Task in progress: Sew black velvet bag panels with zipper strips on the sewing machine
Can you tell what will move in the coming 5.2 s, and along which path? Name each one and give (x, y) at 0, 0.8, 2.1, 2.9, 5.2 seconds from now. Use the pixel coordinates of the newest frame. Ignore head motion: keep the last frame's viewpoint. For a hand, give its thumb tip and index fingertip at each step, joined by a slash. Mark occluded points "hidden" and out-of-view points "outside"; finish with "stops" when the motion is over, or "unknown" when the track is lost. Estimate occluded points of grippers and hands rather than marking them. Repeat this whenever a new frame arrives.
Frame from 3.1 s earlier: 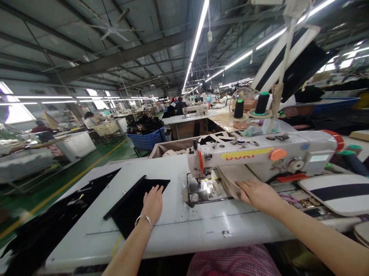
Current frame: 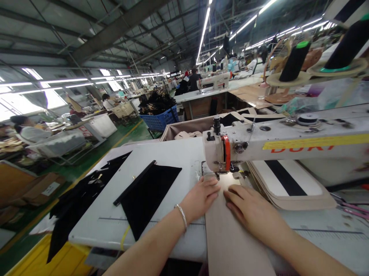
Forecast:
black velvet panel with zipper strip: (146, 195) (160, 237) (206, 234) (208, 232) (198, 193)
beige bag panel: (234, 234) (233, 241) (249, 242) (249, 242) (237, 203)
left hand: (216, 193)/(222, 187) (160, 174)/(161, 171) (215, 180)/(215, 180) (218, 195)/(220, 187) (225, 246)/(234, 238)
right hand: (233, 205)/(227, 197) (228, 200)/(220, 188) (226, 201)/(220, 185) (226, 201)/(222, 187) (249, 247)/(233, 237)

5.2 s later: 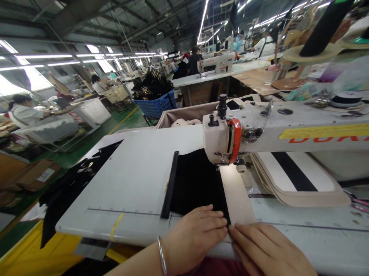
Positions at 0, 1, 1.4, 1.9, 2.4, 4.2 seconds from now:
black velvet panel with zipper strip: (195, 186) (195, 159) (193, 157) (191, 149) (191, 147) hidden
beige bag panel: (238, 198) (230, 175) (229, 173) (228, 170) (228, 169) hidden
left hand: (221, 242)/(231, 234) (215, 189)/(222, 186) (215, 190)/(221, 184) (215, 180)/(219, 177) (214, 178)/(219, 175) (193, 174)/(193, 159)
right hand: (249, 246)/(231, 233) (231, 201)/(224, 187) (228, 201)/(223, 184) (224, 193)/(220, 176) (224, 190)/(220, 175) (276, 193)/(280, 169)

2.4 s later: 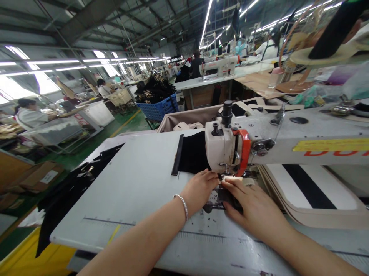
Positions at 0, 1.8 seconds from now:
left hand: (217, 187)/(222, 184) (194, 183)/(195, 166)
right hand: (229, 202)/(223, 184) (287, 208)/(291, 180)

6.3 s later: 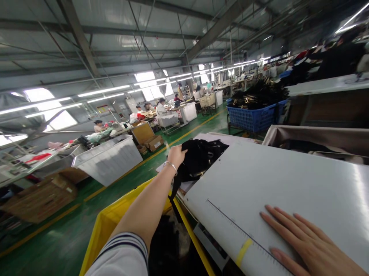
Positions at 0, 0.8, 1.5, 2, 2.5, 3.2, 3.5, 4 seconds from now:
bundle of black velvet panels: (195, 159) (266, 186) (286, 190) stops
black velvet panel with zipper strip: hidden hidden (269, 204) outside outside outside outside hidden
left hand: (187, 150)/(185, 150) (341, 232)/(323, 200) (273, 176)/(269, 172) outside outside/(357, 190) outside outside unknown

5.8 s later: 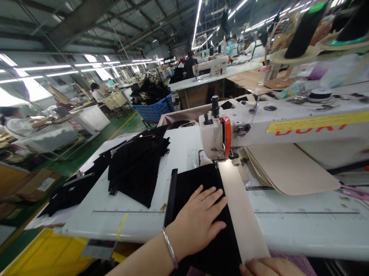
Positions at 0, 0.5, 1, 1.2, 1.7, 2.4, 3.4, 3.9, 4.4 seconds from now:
beige bag panel with black stripe: (242, 211) (237, 196) (233, 185) (231, 181) (231, 179) (227, 168) (226, 166) (221, 167) hidden
black velvet panel with zipper strip: (199, 203) (195, 192) (195, 178) (195, 171) (194, 167) (191, 154) (189, 147) (188, 140) hidden
stack of beige black-striped panels: (291, 169) (291, 169) (291, 169) (291, 169) (291, 169) (291, 169) (291, 169) (291, 169) (282, 169)
left hand: (228, 228)/(231, 201) (228, 243)/(232, 231) (223, 227)/(230, 220) (221, 214)/(229, 209) (219, 206)/(226, 202) (214, 182)/(221, 180) (210, 172)/(217, 172) (206, 162)/(208, 161) (199, 171)/(203, 158)

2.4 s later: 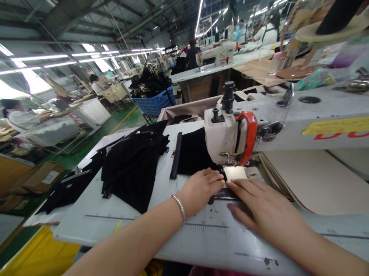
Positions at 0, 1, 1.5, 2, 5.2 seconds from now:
beige bag panel with black stripe: (235, 173) (233, 170) (227, 171) hidden hidden
black velvet panel with zipper strip: (193, 155) (191, 147) (190, 138) hidden hidden
left hand: (220, 188)/(228, 186) (215, 176)/(222, 176) (210, 164)/(212, 162) (202, 174)/(206, 159) (149, 200)/(149, 193)
right hand: (234, 205)/(229, 186) (230, 191)/(227, 177) (234, 189)/(227, 177) (299, 207)/(303, 173) unknown

